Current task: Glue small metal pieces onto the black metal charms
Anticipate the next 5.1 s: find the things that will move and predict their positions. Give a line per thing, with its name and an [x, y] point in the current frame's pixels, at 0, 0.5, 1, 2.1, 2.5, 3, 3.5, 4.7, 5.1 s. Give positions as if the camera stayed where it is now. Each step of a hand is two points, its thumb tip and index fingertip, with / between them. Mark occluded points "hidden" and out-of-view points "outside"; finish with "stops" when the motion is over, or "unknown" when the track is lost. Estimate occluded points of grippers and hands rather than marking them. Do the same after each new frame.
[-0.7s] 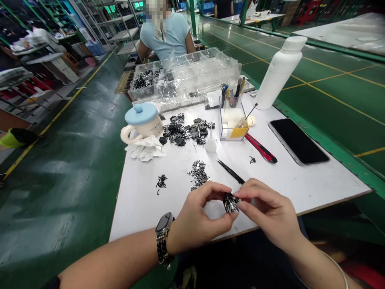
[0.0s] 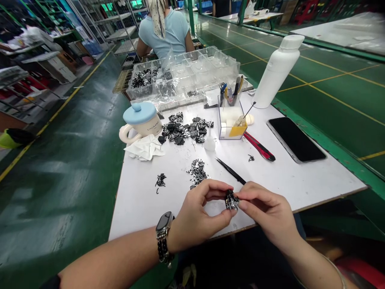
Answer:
black and silver metal charm: [231, 201] [232, 200] [233, 202] [233, 203] [233, 204] [235, 208] [237, 211] [236, 212] [238, 214]
left hand: [236, 213]/[231, 190] [235, 213]/[232, 192] [237, 214]/[234, 193] [238, 216]/[235, 194] [240, 222]/[236, 198] [241, 229]/[238, 201] [240, 234]/[239, 201] [242, 232]/[231, 203] [243, 236]/[232, 206]
right hand: [239, 203]/[237, 199] [244, 203]/[241, 204] [246, 209]/[239, 205] [247, 211]/[238, 208] [248, 212]/[239, 211] [249, 213]/[243, 220] [254, 216]/[248, 227] [246, 208]/[252, 225] [244, 210]/[248, 221]

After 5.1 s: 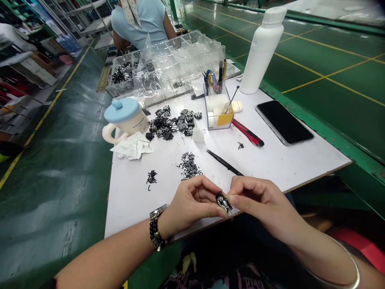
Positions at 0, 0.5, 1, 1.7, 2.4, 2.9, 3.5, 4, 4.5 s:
black and silver metal charm: [224, 202] [226, 208] [226, 209] [227, 210] [227, 208] [227, 209] [227, 208] [225, 201] [224, 191]
left hand: [229, 223]/[218, 195] [232, 228]/[218, 199] [232, 230]/[219, 200] [228, 232]/[222, 200] [230, 225]/[223, 198] [229, 224]/[222, 199] [231, 222]/[221, 199] [231, 217]/[226, 192] [223, 198]/[221, 186]
right hand: [229, 197]/[234, 208] [231, 203]/[233, 212] [235, 207]/[233, 214] [237, 209]/[234, 214] [237, 206]/[240, 219] [234, 205]/[239, 218] [235, 205]/[237, 217] [244, 219]/[231, 213] [226, 215]/[225, 198]

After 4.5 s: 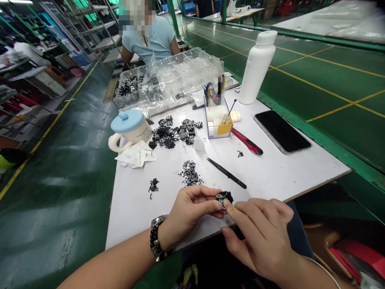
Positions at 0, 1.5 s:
black and silver metal charm: [224, 200] [216, 197]
left hand: [224, 207]/[222, 194] [217, 198]/[217, 188]
right hand: [226, 224]/[226, 207] [241, 116]/[239, 101]

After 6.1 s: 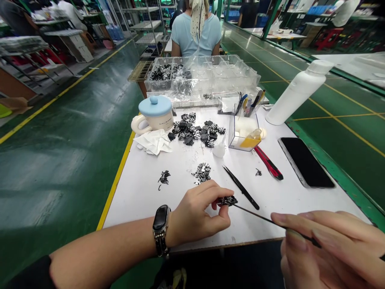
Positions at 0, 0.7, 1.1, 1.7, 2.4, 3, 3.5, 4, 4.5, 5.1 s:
black and silver metal charm: [227, 201] [226, 200] [228, 197] [236, 208] [248, 237] [249, 245] [251, 245] [251, 242] [253, 237] [245, 224]
thin black applicator stick: [274, 222] hidden hidden [261, 127] stops
left hand: [222, 207]/[235, 196] [221, 205]/[235, 195] [227, 202]/[230, 190] [238, 210]/[238, 201] [250, 238]/[244, 225] [250, 248]/[243, 232] [251, 249]/[245, 232] [252, 246]/[246, 230] [248, 243]/[243, 218] [247, 232]/[244, 211]

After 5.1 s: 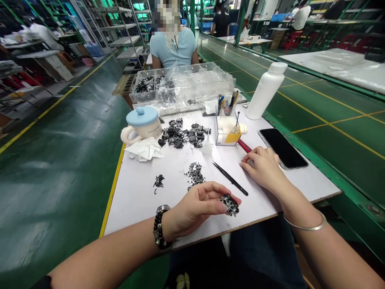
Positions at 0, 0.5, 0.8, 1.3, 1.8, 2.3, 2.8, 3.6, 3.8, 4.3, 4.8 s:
black and silver metal charm: [230, 205] [229, 203] [230, 204] [230, 204] [230, 204] [231, 204] [230, 205] [230, 206] [241, 258] [240, 272] [237, 275]
small black metal piece: hidden [244, 164] [247, 207] [237, 208] hidden hidden hidden hidden hidden hidden hidden
left hand: [230, 209]/[230, 195] [230, 208]/[228, 194] [230, 207]/[230, 194] [231, 207]/[232, 195] [230, 206]/[231, 195] [231, 206]/[233, 196] [230, 206]/[232, 197] [228, 206]/[232, 200] [232, 258]/[243, 238] [228, 285]/[247, 262] [229, 284]/[245, 261]
right hand: [242, 162]/[244, 164] [245, 168]/[248, 169] [248, 204]/[250, 205] [239, 208]/[240, 207] [247, 208]/[237, 205] [248, 208]/[238, 206] [247, 211]/[239, 207] [245, 191]/[239, 183] [210, 179]/[204, 180] [153, 193]/[153, 191] [156, 183]/[158, 186]

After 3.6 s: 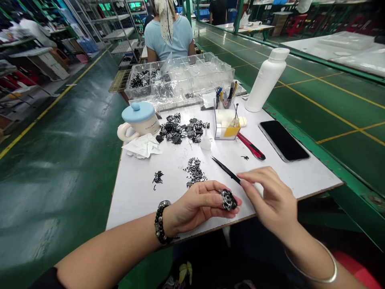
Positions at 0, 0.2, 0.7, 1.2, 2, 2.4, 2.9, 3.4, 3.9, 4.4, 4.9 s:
black and silver metal charm: [228, 201] [239, 252] [237, 266] [234, 269] [235, 233] [238, 232] [241, 239] [239, 223] [240, 225] [242, 233] [242, 238]
small hooked black metal piece: [155, 187] [155, 187] [152, 185] [150, 183] hidden hidden hidden [255, 210] hidden hidden hidden
left hand: [225, 201]/[230, 195] [229, 252]/[241, 232] [225, 279]/[245, 256] [225, 278]/[243, 255] [231, 243]/[238, 218] [233, 245]/[239, 217] [243, 253]/[244, 224] [238, 229]/[243, 213] [242, 232]/[244, 215] [242, 239]/[247, 220] [241, 248]/[246, 224]
right hand: [244, 185]/[237, 178] [208, 174]/[203, 175] [152, 189]/[152, 188] [154, 180]/[156, 182] [246, 207]/[245, 214] [246, 206]/[243, 215] [244, 209]/[242, 214] [264, 209]/[260, 208] [257, 219]/[251, 219] [257, 226]/[253, 226] [249, 227]/[249, 227]

